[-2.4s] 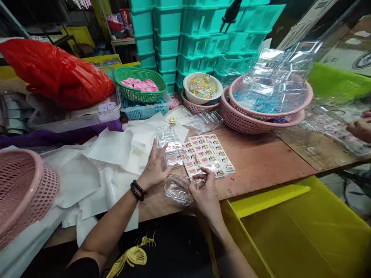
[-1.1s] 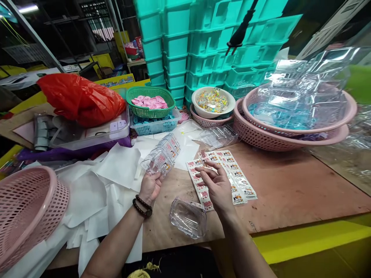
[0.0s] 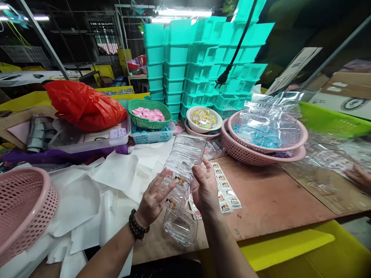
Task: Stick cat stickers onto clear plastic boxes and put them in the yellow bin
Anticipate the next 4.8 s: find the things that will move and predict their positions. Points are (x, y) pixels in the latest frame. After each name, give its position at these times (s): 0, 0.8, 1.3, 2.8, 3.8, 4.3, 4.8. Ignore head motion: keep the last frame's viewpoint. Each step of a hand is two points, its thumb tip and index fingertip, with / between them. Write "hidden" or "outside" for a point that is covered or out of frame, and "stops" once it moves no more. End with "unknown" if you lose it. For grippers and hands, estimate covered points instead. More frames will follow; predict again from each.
stack of clear plastic boxes with cat stickers: (183, 170) (193, 190) outside hidden hidden hidden hidden
row of clear plastic boxes: (213, 150) (213, 150) (213, 150) (213, 150) (211, 152) (200, 157) (184, 199)
left hand: (164, 192)/(174, 183) (188, 225)/(167, 181) outside (183, 250)/(175, 200) (216, 163)/(198, 142) (201, 168)/(188, 149) (170, 211)/(174, 180)
right hand: (194, 164)/(201, 157) (185, 199)/(224, 177) outside outside unknown

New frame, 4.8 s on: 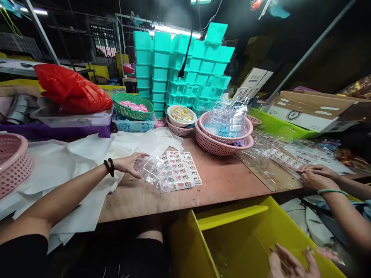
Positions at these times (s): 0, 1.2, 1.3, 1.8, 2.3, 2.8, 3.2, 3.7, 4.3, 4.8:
row of clear plastic boxes: (155, 171) (142, 176) stops
cat sticker sheet: (177, 172) (177, 172) (177, 172) (177, 172) (177, 172) (177, 172) (177, 172) (172, 172) (134, 209) (109, 241)
left hand: (141, 178)/(149, 156) (133, 198)/(134, 182) (134, 199)/(135, 183) (134, 200)/(133, 185) (134, 199)/(133, 187) (133, 200)/(139, 186) (133, 202)/(140, 190) (133, 196)/(138, 184) (129, 193)/(136, 189) (122, 215)/(124, 217)
right hand: (267, 238)/(300, 236) (140, 184)/(149, 190) (141, 184)/(150, 190) (144, 186)/(150, 192) (142, 186)/(151, 191) (145, 187)/(150, 192) (167, 179)/(174, 173) (180, 173)/(187, 175) (152, 208)/(157, 195) (126, 216)/(131, 214)

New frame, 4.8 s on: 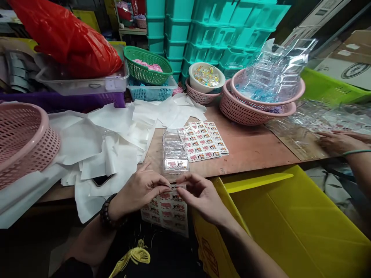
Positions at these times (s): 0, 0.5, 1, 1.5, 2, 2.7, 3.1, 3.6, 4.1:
cat sticker sheet: (166, 208) (166, 200) (168, 206) (164, 209) (165, 194) (160, 180) (163, 176) (166, 172) (169, 167)
cat sticker: hidden hidden hidden hidden (161, 206) (202, 153) (183, 145) (191, 145) (176, 152)
left hand: (167, 186)/(169, 187) (166, 186)/(167, 188) (171, 192)/(171, 195) (167, 191)/(165, 196) (163, 173)/(162, 183) (168, 160)/(170, 154) (172, 166)/(174, 156) (174, 172)/(173, 157) (174, 168)/(161, 146)
right hand: (176, 187)/(177, 185) (179, 187)/(180, 188) (173, 192)/(177, 196) (176, 195)/(168, 188) (176, 218)/(163, 221) (207, 148)/(207, 149) (180, 161)/(186, 142) (195, 150)/(197, 146) (180, 146)/(185, 154)

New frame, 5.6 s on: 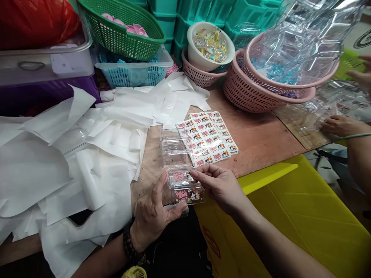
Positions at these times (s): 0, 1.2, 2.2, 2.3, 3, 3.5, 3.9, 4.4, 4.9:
row of clear plastic boxes: (181, 168) (181, 169) (180, 168) (180, 168) (180, 168) (180, 168) (180, 168) (180, 168) (176, 143)
cat sticker sheet: (181, 211) (182, 211) (185, 236) (187, 252) outside (183, 274) outside (214, 241) (181, 201)
cat sticker: hidden hidden hidden hidden hidden hidden hidden (175, 246) (179, 128)
left hand: (184, 200)/(164, 170) (183, 199)/(175, 176) (184, 229)/(170, 187) (180, 252)/(168, 193) (182, 269)/(181, 258) (188, 253)/(181, 242) (189, 254)/(181, 248) (178, 228)/(168, 224) (173, 157)/(173, 161)
right hand: (189, 170)/(196, 177) (189, 172)/(194, 177) (185, 250)/(186, 216) (178, 262)/(177, 219) (193, 273)/(204, 275) (201, 253)/(191, 250) outside/(182, 265) outside (183, 122)/(191, 126)

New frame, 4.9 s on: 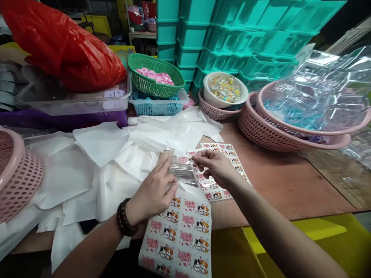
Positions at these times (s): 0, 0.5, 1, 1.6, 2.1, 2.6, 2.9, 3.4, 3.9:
row of clear plastic boxes: (183, 171) (184, 169) (183, 169) (183, 169) (184, 171) (184, 197) (184, 205) (181, 200) (174, 220)
cat sticker sheet: (179, 233) (182, 217) (182, 217) (182, 219) (182, 233) (176, 268) outside outside outside
left hand: (177, 185)/(177, 188) (176, 183)/(177, 188) (176, 182)/(177, 187) (177, 181)/(176, 188) (175, 187)/(170, 194) (172, 251)/(163, 249) (147, 267)/(144, 265) outside outside/(136, 274)
right hand: (190, 154)/(197, 158) (184, 152)/(192, 158) (184, 154)/(191, 158) (187, 158)/(192, 158) (208, 156)/(211, 163) (190, 208)/(188, 196) (187, 239)/(203, 200) (154, 214)/(153, 194) outside/(174, 257)

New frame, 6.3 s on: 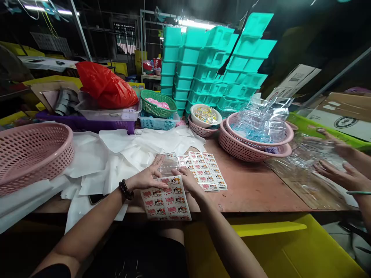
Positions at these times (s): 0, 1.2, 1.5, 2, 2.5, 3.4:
cat sticker sheet: (166, 199) (152, 212) (152, 226) (174, 197) (176, 198) (177, 201)
cat sticker: hidden hidden hidden (188, 156) (184, 168) (169, 160)
left hand: (168, 188)/(162, 186) (153, 212)/(148, 204) (153, 215)/(144, 217) (166, 197)/(167, 196) (165, 200)/(173, 194) (169, 195)/(174, 195)
right hand: (171, 166)/(173, 169) (156, 205)/(161, 206) (165, 205)/(163, 205) (190, 162)/(191, 154) (187, 172)/(189, 167) (176, 166)/(176, 157)

